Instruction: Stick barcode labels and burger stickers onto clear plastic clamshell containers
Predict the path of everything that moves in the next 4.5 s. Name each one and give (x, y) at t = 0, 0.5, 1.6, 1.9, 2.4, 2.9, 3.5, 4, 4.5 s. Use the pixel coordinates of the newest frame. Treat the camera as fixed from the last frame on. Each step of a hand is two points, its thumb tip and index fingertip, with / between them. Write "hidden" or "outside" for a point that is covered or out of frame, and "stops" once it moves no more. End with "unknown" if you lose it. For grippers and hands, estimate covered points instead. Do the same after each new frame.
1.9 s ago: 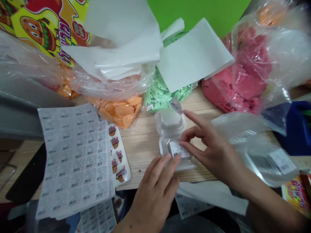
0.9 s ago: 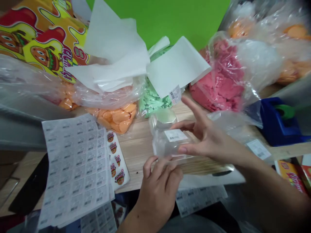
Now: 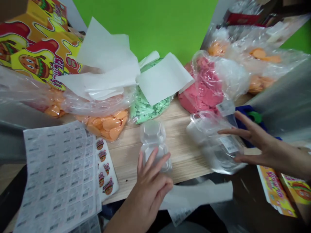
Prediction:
clear plastic clamshell container: (155, 146) (155, 146) (153, 147) (154, 147) (183, 145) (215, 142) stops
barcode label backing sheet: (194, 197) (192, 203) (185, 206) (184, 201) (185, 185) (172, 176) (157, 192) (151, 208) (161, 204)
white barcode label: (229, 144) (234, 152) (234, 152) (234, 152) (234, 152) hidden hidden hidden hidden
white barcode label: (226, 107) (179, 153) (159, 156) (159, 143) (190, 146) (236, 151) stops
left hand: (164, 182)/(169, 190) (153, 205)/(158, 215) (158, 204)/(160, 205) (159, 191)/(162, 190) (163, 173)/(167, 180) (149, 156)/(151, 169) (125, 195)/(126, 203) unknown
right hand: (237, 152)/(244, 108) (183, 147)/(185, 145) (153, 172)/(146, 150) (151, 156)/(148, 142) unknown

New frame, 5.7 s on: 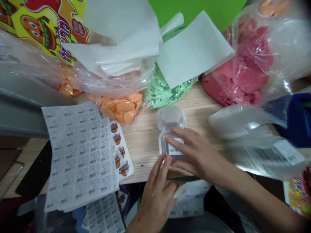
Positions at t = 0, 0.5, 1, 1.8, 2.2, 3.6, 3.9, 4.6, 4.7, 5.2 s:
clear plastic clamshell container: (173, 133) (168, 139) (170, 141) (194, 137) (194, 137) (194, 137) (194, 137) (194, 137) hidden hidden
clear plastic clamshell container: hidden hidden hidden (165, 141) (165, 141) (165, 141) (166, 143) (197, 136) (201, 135) (188, 133)
barcode label backing sheet: (190, 199) (194, 204) (196, 196) (177, 197) (180, 191) hidden (209, 217) (207, 206) stops
white barcode label: (175, 146) (175, 154) (177, 144) (204, 149) (204, 149) (204, 149) (204, 149) (204, 149) hidden hidden
white barcode label: hidden hidden hidden (174, 178) (192, 154) (178, 148) (176, 148) (203, 144) (209, 143) (196, 147)
left hand: (173, 187)/(175, 193) (177, 201)/(180, 203) (178, 196)/(181, 198) (164, 190)/(168, 192) (160, 192)/(164, 192) unknown
right hand: (176, 162)/(168, 139) (181, 158)/(167, 143) (177, 162)/(168, 134) (188, 189)/(182, 185) (193, 156)/(190, 154) unknown

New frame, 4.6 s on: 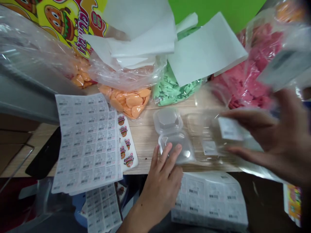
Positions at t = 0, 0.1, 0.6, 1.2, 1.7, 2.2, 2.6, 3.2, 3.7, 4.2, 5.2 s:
clear plastic clamshell container: (203, 133) (207, 132) (196, 128) stops
clear plastic clamshell container: (172, 135) (172, 135) (172, 135) (172, 135) (172, 135) (173, 134) (168, 134) (173, 134) (190, 143) (196, 148) (198, 159)
barcode label backing sheet: (209, 199) (208, 200) (209, 199) (203, 193) (205, 200) (214, 193) (208, 186) (195, 206) (198, 215) (213, 232) hidden
white barcode label: (206, 144) (212, 143) (208, 147) stops
white barcode label: hidden hidden (178, 147) (177, 145) (178, 146) (178, 132) (173, 137) (179, 133) (203, 145) (212, 158) hidden
left hand: (177, 174)/(180, 175) (177, 177)/(180, 178) (172, 189)/(178, 192) (172, 178)/(176, 178) (171, 180)/(174, 179) (180, 179)/(183, 178) (176, 185)/(183, 184) (172, 161)/(176, 154) (192, 179)/(201, 170) (209, 208)/(204, 187) unknown

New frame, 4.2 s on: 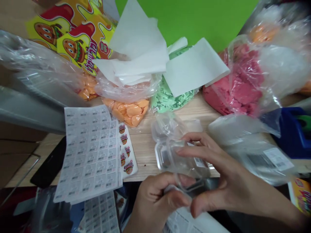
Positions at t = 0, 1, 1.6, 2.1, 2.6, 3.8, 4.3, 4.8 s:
clear plastic clamshell container: (185, 152) (188, 162) (199, 149) (206, 141) (206, 141) (206, 141) (206, 141) hidden
clear plastic clamshell container: hidden hidden hidden (173, 148) (167, 144) stops
barcode label backing sheet: (194, 220) hidden hidden (201, 205) (183, 212) (163, 199) (167, 201) (165, 206)
white barcode label: (200, 161) hidden hidden hidden (215, 151) (215, 151) hidden hidden
right hand: (192, 214)/(178, 156) (197, 194)/(193, 164) unknown

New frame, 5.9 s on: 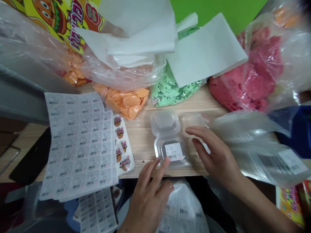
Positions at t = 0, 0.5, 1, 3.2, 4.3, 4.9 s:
clear plastic clamshell container: (169, 137) (169, 138) (226, 140) (195, 135) stops
barcode label backing sheet: (182, 208) (190, 211) (195, 208) (188, 188) (177, 216) (192, 194)
white barcode label: (174, 151) (174, 143) (232, 151) (207, 149) stops
white barcode label: hidden hidden hidden hidden (203, 186) (176, 153)
left hand: (168, 184)/(171, 187) (174, 188)/(178, 185) (181, 173)/(182, 178) (144, 190)/(139, 172) (143, 192)/(136, 215) (176, 202)/(169, 207)
right hand: (189, 148)/(180, 135) (175, 158)/(168, 134) (234, 161)/(229, 134) (218, 194)/(215, 193) (222, 197)/(224, 199) (178, 145)/(178, 147)

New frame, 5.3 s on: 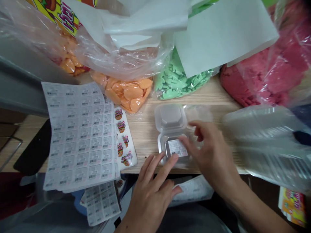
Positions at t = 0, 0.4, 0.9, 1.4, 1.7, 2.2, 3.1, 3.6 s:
clear plastic clamshell container: (173, 133) (173, 134) (172, 137) (173, 137) (177, 139) (179, 138) (234, 144) (211, 137)
clear plastic clamshell container: hidden hidden hidden hidden hidden hidden (189, 151) (168, 138)
barcode label backing sheet: (192, 191) (197, 211) (197, 198) outside (201, 231) outside outside (217, 225)
white barcode label: (178, 148) (178, 148) (175, 152) (179, 142) (191, 150) hidden hidden (218, 149)
left hand: (177, 185)/(171, 191) (180, 194)/(175, 195) (174, 195)/(176, 194) (170, 172)/(175, 166) (175, 173)/(179, 164) (182, 178)/(192, 174) (171, 173)/(171, 178) (159, 168)/(161, 168)
right hand: (185, 138)/(185, 134) (180, 166)/(173, 136) (180, 171)/(169, 140) (183, 167)/(170, 136) (192, 156)/(179, 129) (187, 190)/(168, 146) (276, 166)/(258, 146) unknown

